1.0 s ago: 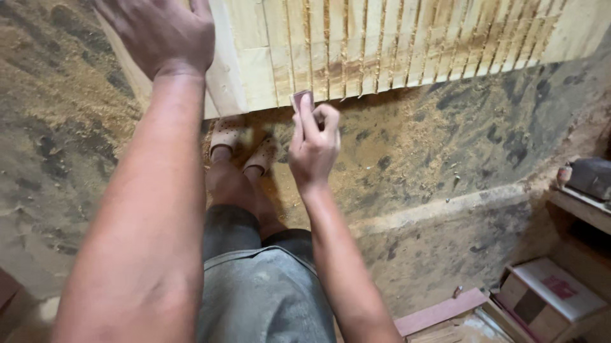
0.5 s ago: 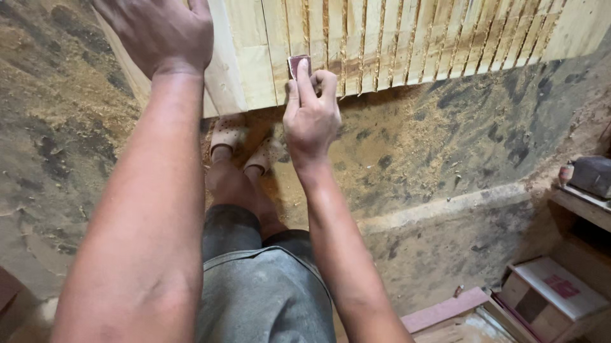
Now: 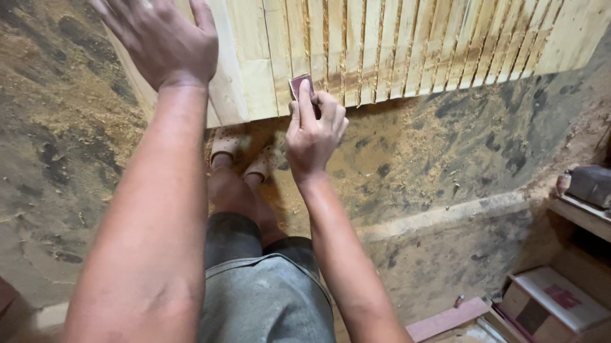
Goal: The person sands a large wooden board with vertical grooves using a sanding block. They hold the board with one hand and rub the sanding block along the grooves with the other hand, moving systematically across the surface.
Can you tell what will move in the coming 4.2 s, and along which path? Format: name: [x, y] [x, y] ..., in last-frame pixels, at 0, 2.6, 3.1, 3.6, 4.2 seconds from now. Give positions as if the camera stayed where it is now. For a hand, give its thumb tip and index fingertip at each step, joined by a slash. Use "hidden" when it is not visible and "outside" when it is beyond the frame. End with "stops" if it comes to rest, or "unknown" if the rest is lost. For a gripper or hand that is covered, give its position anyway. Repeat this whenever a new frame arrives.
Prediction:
small maroon sanding block: [301, 89] [313, 89] [314, 83] [312, 67] [310, 67]
right hand: [294, 90]/[304, 73] [314, 94]/[312, 86] [315, 78]/[311, 77] [312, 60]/[307, 58] [310, 52]/[306, 48]

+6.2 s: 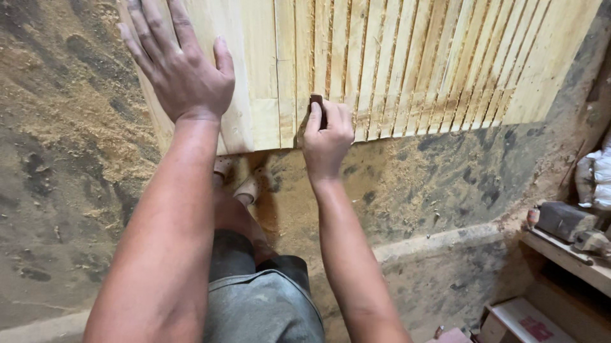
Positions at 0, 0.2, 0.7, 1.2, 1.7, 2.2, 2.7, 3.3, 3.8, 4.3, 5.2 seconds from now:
small maroon sanding block: [318, 107] [315, 68] [328, 64] outside [315, 80] outside [317, 54] [366, 3] [317, 74] outside hidden
right hand: [318, 104]/[315, 103] [315, 65]/[310, 61] [331, 54]/[323, 61] outside [315, 76]/[314, 76] outside [320, 47]/[317, 49] outside/[354, 12] [318, 68]/[314, 68] outside outside

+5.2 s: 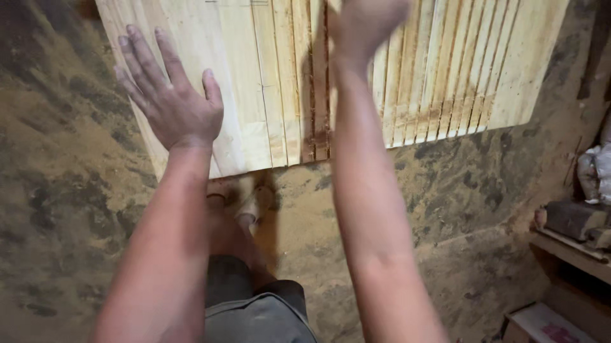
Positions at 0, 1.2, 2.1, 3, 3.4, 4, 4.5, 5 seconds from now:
left hand: [207, 70]/[155, 23] [211, 89]/[193, 52] [288, 97]/[291, 60] [289, 127]/[290, 106] [297, 125]/[289, 96] [283, 113]/[283, 103] [210, 30]/outside [213, 38]/outside
right hand: outside [372, 92]/[400, 78] [369, 95]/[397, 81] [367, 96]/[395, 80] [367, 91]/[396, 76] [367, 79]/[395, 66] [368, 95]/[398, 79] [366, 98]/[395, 83]

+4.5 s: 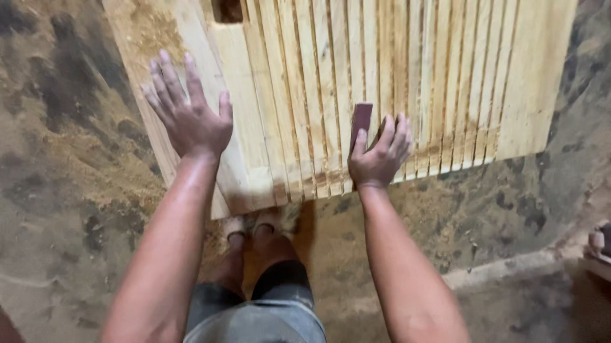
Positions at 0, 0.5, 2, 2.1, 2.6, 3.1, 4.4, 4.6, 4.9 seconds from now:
left hand: [224, 95]/[185, 57] [228, 99]/[192, 64] [230, 100]/[193, 65] stops

